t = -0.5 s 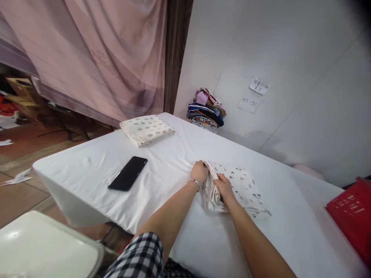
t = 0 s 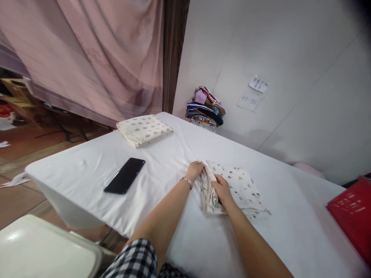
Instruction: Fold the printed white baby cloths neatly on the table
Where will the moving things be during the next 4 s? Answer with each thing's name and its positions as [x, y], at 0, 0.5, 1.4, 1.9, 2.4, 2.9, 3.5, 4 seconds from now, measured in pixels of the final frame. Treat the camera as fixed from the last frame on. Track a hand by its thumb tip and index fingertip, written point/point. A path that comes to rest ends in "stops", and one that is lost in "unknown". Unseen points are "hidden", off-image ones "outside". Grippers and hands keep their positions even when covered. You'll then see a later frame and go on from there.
left hand: [203, 165]/[203, 169] [205, 169]/[204, 170] [203, 171]/[204, 173] [208, 171]/[205, 174] [209, 177]/[204, 179] [208, 174]/[204, 178] [212, 176]/[206, 178] [211, 176]/[206, 180]
right hand: [213, 182]/[209, 178] [211, 183]/[208, 180] [213, 183]/[210, 180] [209, 182]/[208, 179] [210, 179]/[208, 181] [211, 179]/[209, 178] [213, 180]/[210, 179] [203, 184]/[207, 174]

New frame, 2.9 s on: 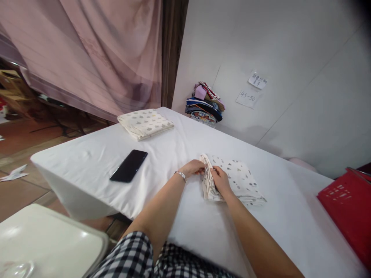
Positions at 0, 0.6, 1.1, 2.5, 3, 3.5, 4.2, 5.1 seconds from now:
left hand: [209, 165]/[204, 169] [213, 166]/[206, 169] [211, 167]/[207, 170] [208, 175]/[203, 176] [211, 174]/[205, 177] [209, 172]/[204, 177] [207, 175]/[203, 180] [204, 168]/[202, 171]
right hand: [212, 169]/[210, 169] [213, 170]/[211, 170] [204, 173]/[207, 165] [212, 176]/[208, 167] [211, 176]/[206, 173] [227, 177]/[226, 172] [233, 171]/[236, 166] [216, 185]/[214, 176]

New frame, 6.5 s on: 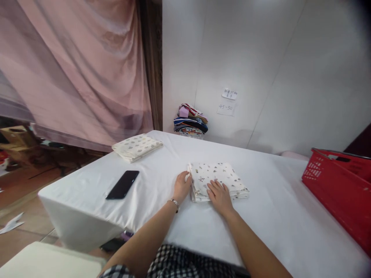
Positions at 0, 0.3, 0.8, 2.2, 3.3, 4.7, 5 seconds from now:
left hand: [191, 176]/[190, 173] [197, 178]/[197, 171] [197, 177]/[197, 172] [197, 178]/[198, 172] [192, 165]/[190, 161] [186, 185]/[190, 181] [185, 185]/[190, 181]
right hand: [209, 190]/[207, 185] [209, 190]/[207, 184] [216, 187]/[214, 181] [246, 187]/[248, 193] [239, 199]/[238, 200] [219, 200]/[215, 194] [223, 201]/[219, 194]

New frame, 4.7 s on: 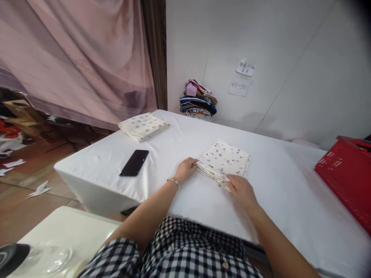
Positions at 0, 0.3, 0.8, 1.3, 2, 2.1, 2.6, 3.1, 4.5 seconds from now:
left hand: [196, 166]/[199, 162] [195, 166]/[199, 163] [194, 167]/[199, 164] [199, 169]/[202, 169] [206, 172]/[207, 175] [206, 173]/[207, 175] [207, 172]/[211, 168] [209, 172]/[209, 173] [212, 167]/[213, 160]
right hand: [230, 182]/[225, 176] [234, 183]/[229, 177] [232, 182]/[227, 179] [233, 174]/[230, 171] [226, 181]/[224, 174] [224, 181]/[221, 172] [225, 181]/[218, 175] [227, 185]/[219, 176] [217, 157]/[219, 150]

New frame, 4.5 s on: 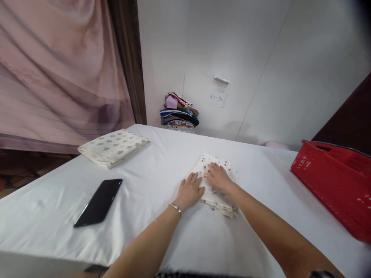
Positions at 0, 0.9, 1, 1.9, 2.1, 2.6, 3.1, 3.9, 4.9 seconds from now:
white baby cloth with small prints: [214, 185] [212, 183] [213, 183] [214, 182] [214, 182] [219, 181] [220, 181] [218, 181] [221, 179]
left hand: [203, 188]/[202, 179] [202, 189]/[203, 180] [202, 188]/[202, 180] [192, 179]/[189, 172] [191, 179]/[189, 171] [198, 187]/[199, 180] [203, 191]/[208, 186] [202, 192]/[208, 189] [213, 202]/[214, 192]
right hand: [206, 174]/[208, 165] [210, 178]/[210, 170] [218, 183]/[218, 175] [231, 178]/[234, 177] [230, 178]/[234, 174] [237, 175]/[242, 169] [224, 170]/[228, 164] [204, 161]/[206, 155] [256, 207]/[251, 199]

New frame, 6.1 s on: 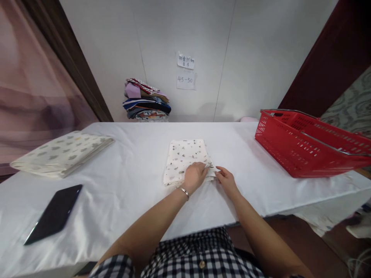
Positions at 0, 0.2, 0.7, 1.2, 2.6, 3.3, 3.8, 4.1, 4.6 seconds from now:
left hand: [208, 170]/[205, 172] [210, 174]/[208, 174] [211, 175]/[209, 175] [210, 169]/[209, 172] [166, 185]/[169, 180] [168, 178]/[171, 170] [181, 173]/[179, 164] stops
right hand: [216, 172]/[215, 168] [216, 172]/[216, 168] [218, 171]/[216, 166] [216, 173]/[216, 165] [214, 174]/[213, 170] [206, 173]/[205, 161] [188, 164]/[192, 157] [192, 153]/[196, 145] [202, 152]/[206, 146]

